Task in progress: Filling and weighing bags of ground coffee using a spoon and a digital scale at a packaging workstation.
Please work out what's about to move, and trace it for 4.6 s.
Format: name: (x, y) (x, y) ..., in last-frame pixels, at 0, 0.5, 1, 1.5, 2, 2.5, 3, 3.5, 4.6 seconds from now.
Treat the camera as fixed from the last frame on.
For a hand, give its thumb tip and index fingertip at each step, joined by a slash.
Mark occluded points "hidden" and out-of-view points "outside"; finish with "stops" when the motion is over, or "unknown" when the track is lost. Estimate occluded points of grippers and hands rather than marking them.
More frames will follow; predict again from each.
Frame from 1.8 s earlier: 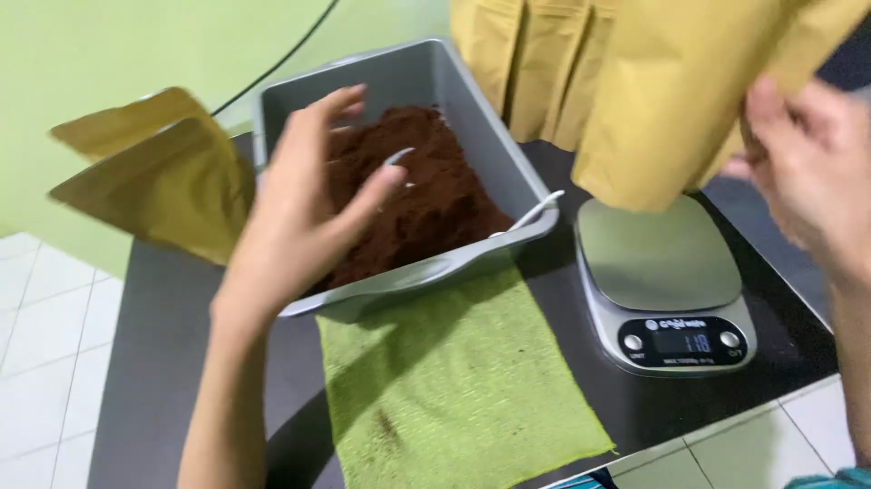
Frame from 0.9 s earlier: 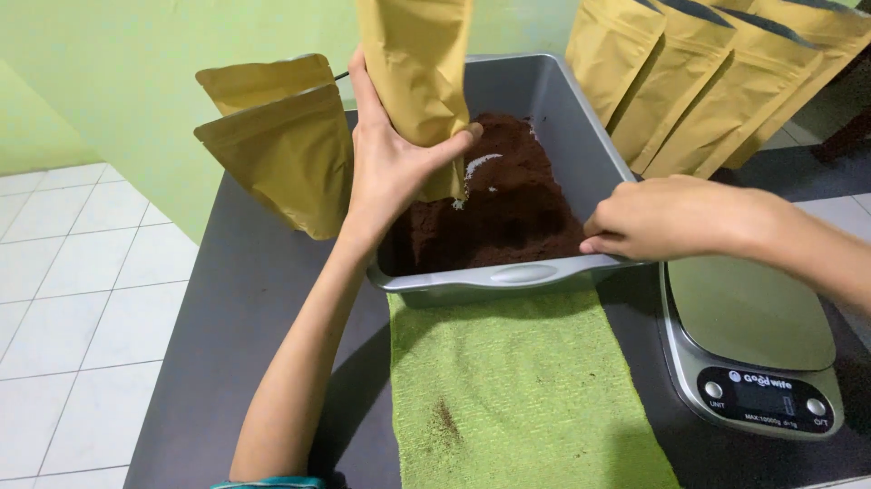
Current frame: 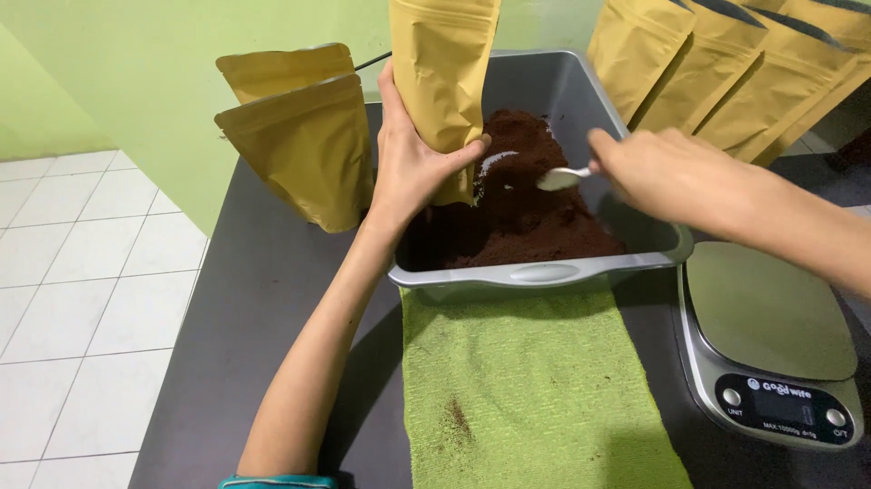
open kraft stand-up pouch: (444, 79) (447, 82) (452, 74) (498, 106) (506, 119) (450, 71) (442, 60) (464, 70) (498, 109)
white plastic spoon: (566, 177) (525, 164) (508, 184) (633, 42) (576, 54) (601, 60) (515, 204) (540, 156) (582, 2)
left hand: (485, 139)/(404, 54) (485, 139)/(402, 50) (489, 143)/(409, 53) (491, 185)/(468, 86) (492, 195)/(477, 96) (480, 148)/(416, 60) (485, 132)/(397, 42) (490, 152)/(429, 54) (495, 188)/(472, 87)
right hand: (606, 174)/(621, 179) (564, 165)/(551, 168) (558, 174)/(549, 184) (699, 28)/(684, 40) (587, 46)/(581, 54) (678, 53)/(657, 52) (547, 199)/(537, 205) (582, 141)/(571, 155) outside

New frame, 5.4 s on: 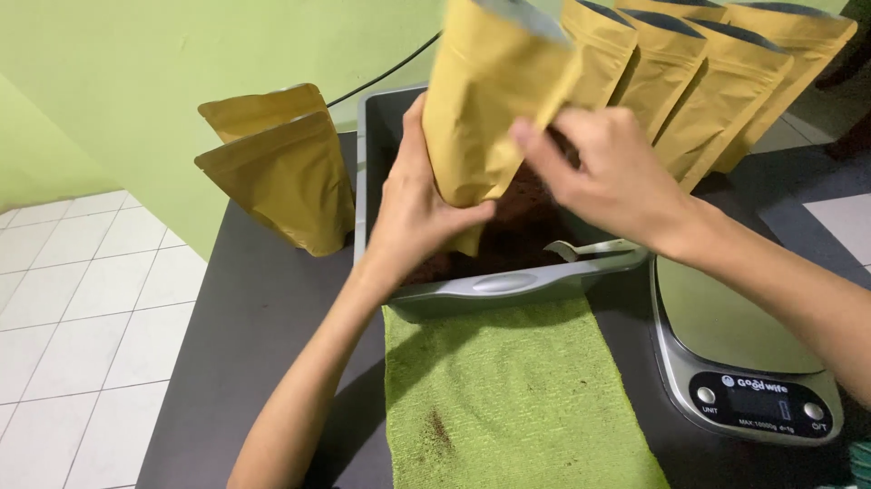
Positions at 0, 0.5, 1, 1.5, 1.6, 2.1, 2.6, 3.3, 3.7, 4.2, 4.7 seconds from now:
open kraft stand-up pouch: (490, 106) (485, 100) (537, 317) (543, 329) (531, 353) (796, 278) (805, 229) (805, 229) (805, 229) (821, 227) (549, 103)
left hand: (495, 205)/(433, 90) (501, 185)/(422, 84) (543, 403)/(468, 284) (529, 427)/(507, 310) (506, 426)/(502, 360) (711, 355)/(689, 346) (716, 323)/(701, 318) (453, 191)/(433, 192) (455, 203)/(429, 203) (484, 195)/(459, 191) (570, 262)/(463, 104)
right hand: (512, 134)/(528, 166) (557, 43)/(603, 105) (634, 327)/(609, 309) (614, 365)/(596, 332) (599, 388)/(596, 361) (829, 338)/(824, 331) (870, 294)/(852, 287) outside outside (845, 279)/(837, 259) (559, 166)/(593, 194)

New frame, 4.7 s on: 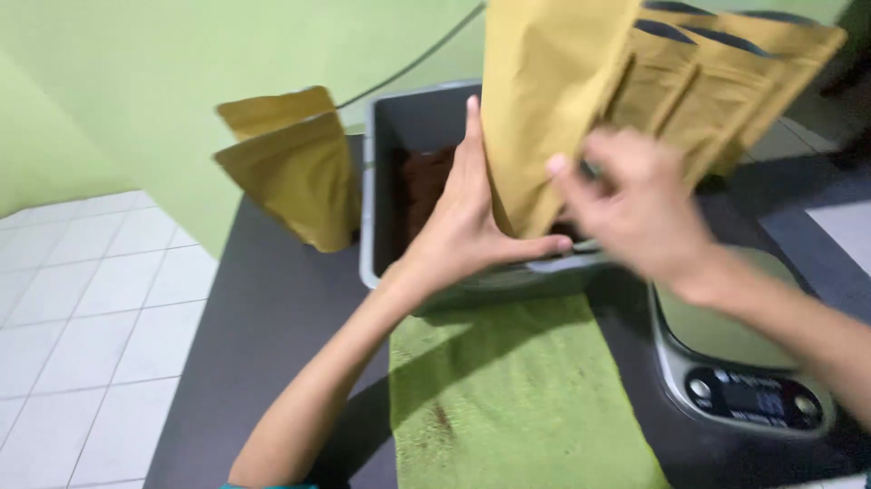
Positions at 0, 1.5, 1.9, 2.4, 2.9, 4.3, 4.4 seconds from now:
open kraft stand-up pouch: (547, 102) (478, 142) (485, 157) (485, 168) (486, 165) (444, 128) (452, 133)
white plastic spoon: hidden (575, 249) (600, 118) hidden hidden (577, 176) (576, 157)
left hand: (565, 253)/(466, 102) (459, 226)/(445, 115) (447, 234)/(454, 137) (447, 240)/(459, 142) (448, 238)/(460, 144) (453, 204)/(414, 113) (449, 213)/(422, 117)
right hand: (557, 162)/(588, 189) (596, 249)/(596, 233) (664, 115)/(669, 118) (521, 150)/(513, 132) (518, 136)/(493, 132) (639, 179)/(624, 170) (645, 157)/(625, 155)

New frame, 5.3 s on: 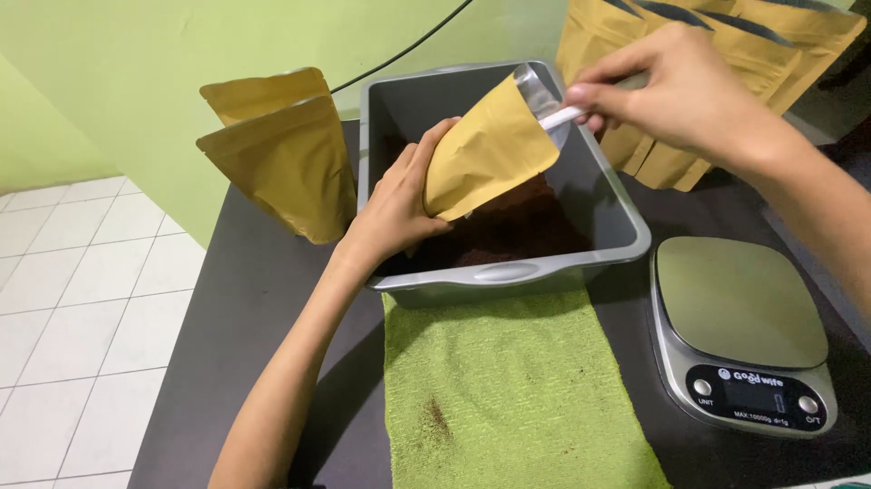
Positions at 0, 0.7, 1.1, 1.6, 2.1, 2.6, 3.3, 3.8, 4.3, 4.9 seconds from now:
open kraft stand-up pouch: (490, 152) (479, 141) (475, 140) (415, 100) (635, 212) (565, 336) (655, 329) (814, 219) stops
white plastic spoon: (558, 118) (564, 80) (557, 70) (591, 172) (596, 209) (600, 243) stops
left hand: (445, 223)/(458, 124) (447, 222)/(450, 118) (448, 222)/(445, 118) (451, 178)/(384, 87) (614, 372)/(478, 166) (569, 423)/(514, 290) (627, 410)/(593, 321) (757, 322)/(718, 221) (436, 137)/(423, 159) (449, 217)/(407, 220)
right hand: (566, 102)/(563, 98) (615, 54)/(609, 56) (612, 44)/(608, 49) (688, 153)/(636, 176) (601, 386)/(583, 323) (623, 391)/(595, 369) (668, 395)/(687, 419) (805, 291)/(791, 294) outside outside

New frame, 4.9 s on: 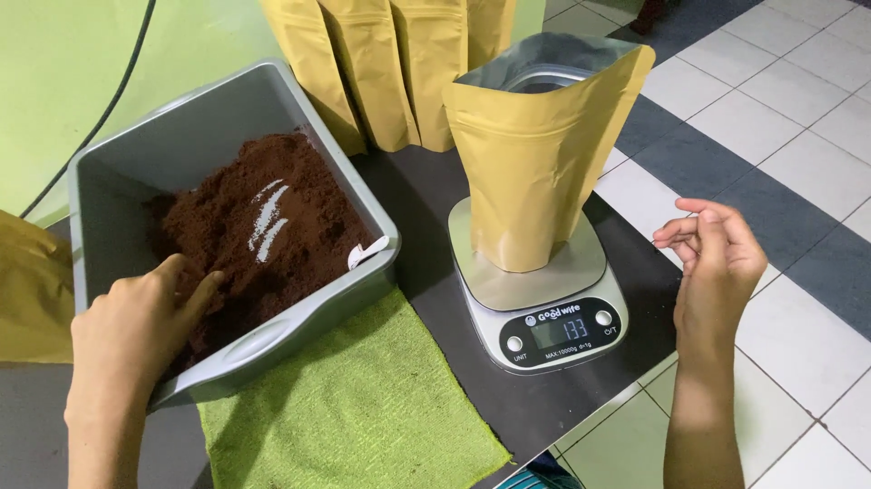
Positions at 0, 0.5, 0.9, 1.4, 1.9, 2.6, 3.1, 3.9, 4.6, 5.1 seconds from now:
open kraft stand-up pouch: (535, 153) (555, 158) (520, 69) (62, 145) (118, 168) (223, 216) (221, 219) (196, 200) (221, 215) (210, 210)
white plastic spoon: (367, 251) (367, 251) (367, 251) (355, 258) (342, 264) (262, 169) (252, 155) (237, 133) (203, 186) (196, 202)
left hand: (225, 281)/(179, 305) (198, 260)/(184, 285) (178, 242)/(135, 199) (206, 250)/outside (172, 267)/(69, 194) (209, 304)/(182, 228) (219, 296)/(182, 221) (214, 291)/(161, 223) (215, 301)/(180, 227) (198, 293)/(166, 228)
right hand: (709, 213)/(679, 208) (597, 221)/(603, 197) (582, 134)/(579, 102) (151, 254)/(197, 256) (357, 256)/(380, 250) (349, 160)/(331, 138) (275, 180)/(273, 199) (308, 93)/(299, 87) (311, 136)/(282, 143) (231, 173)/(226, 174)

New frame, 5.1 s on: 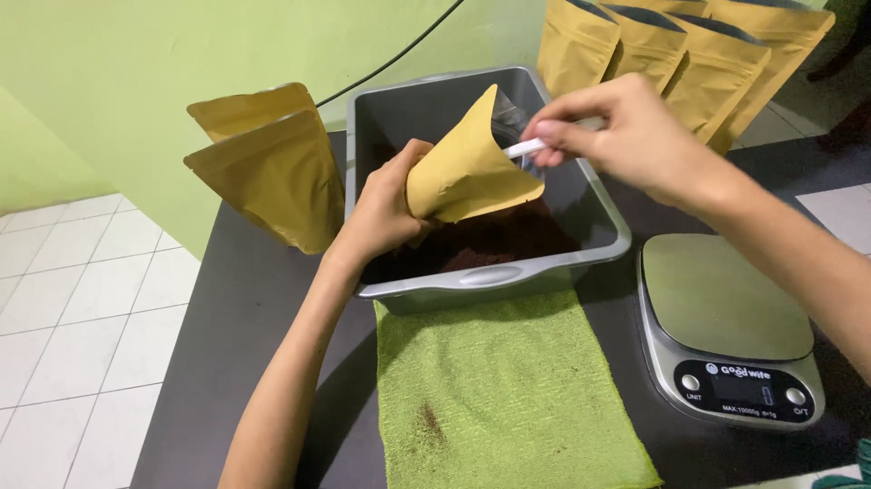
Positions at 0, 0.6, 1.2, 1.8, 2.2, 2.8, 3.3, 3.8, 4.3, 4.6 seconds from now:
open kraft stand-up pouch: (472, 163) (447, 133) (476, 181) (465, 159) (428, 127) (513, 144) (551, 310) (602, 322) (820, 222) (800, 221)
white plastic spoon: (523, 148) (589, 135) (566, 132) (543, 128) (576, 179) (618, 230) stops
left hand: (432, 224)/(439, 164) (437, 213)/(413, 151) (443, 241)/(451, 167) (436, 227)/(429, 162) (442, 204)/(397, 148) (557, 279)/(456, 155) (538, 394)/(503, 292) (573, 407)/(557, 314) (753, 297)/(737, 227) (637, 357)/(614, 360)
right hand: (537, 137)/(523, 137) (658, 117)/(647, 107) (529, 181)/(514, 182) (597, 110)/(584, 104) (654, 176)/(633, 171) (606, 320)/(578, 256) (593, 367)/(574, 359) (635, 377)/(623, 369) (817, 289)/(809, 302) outside

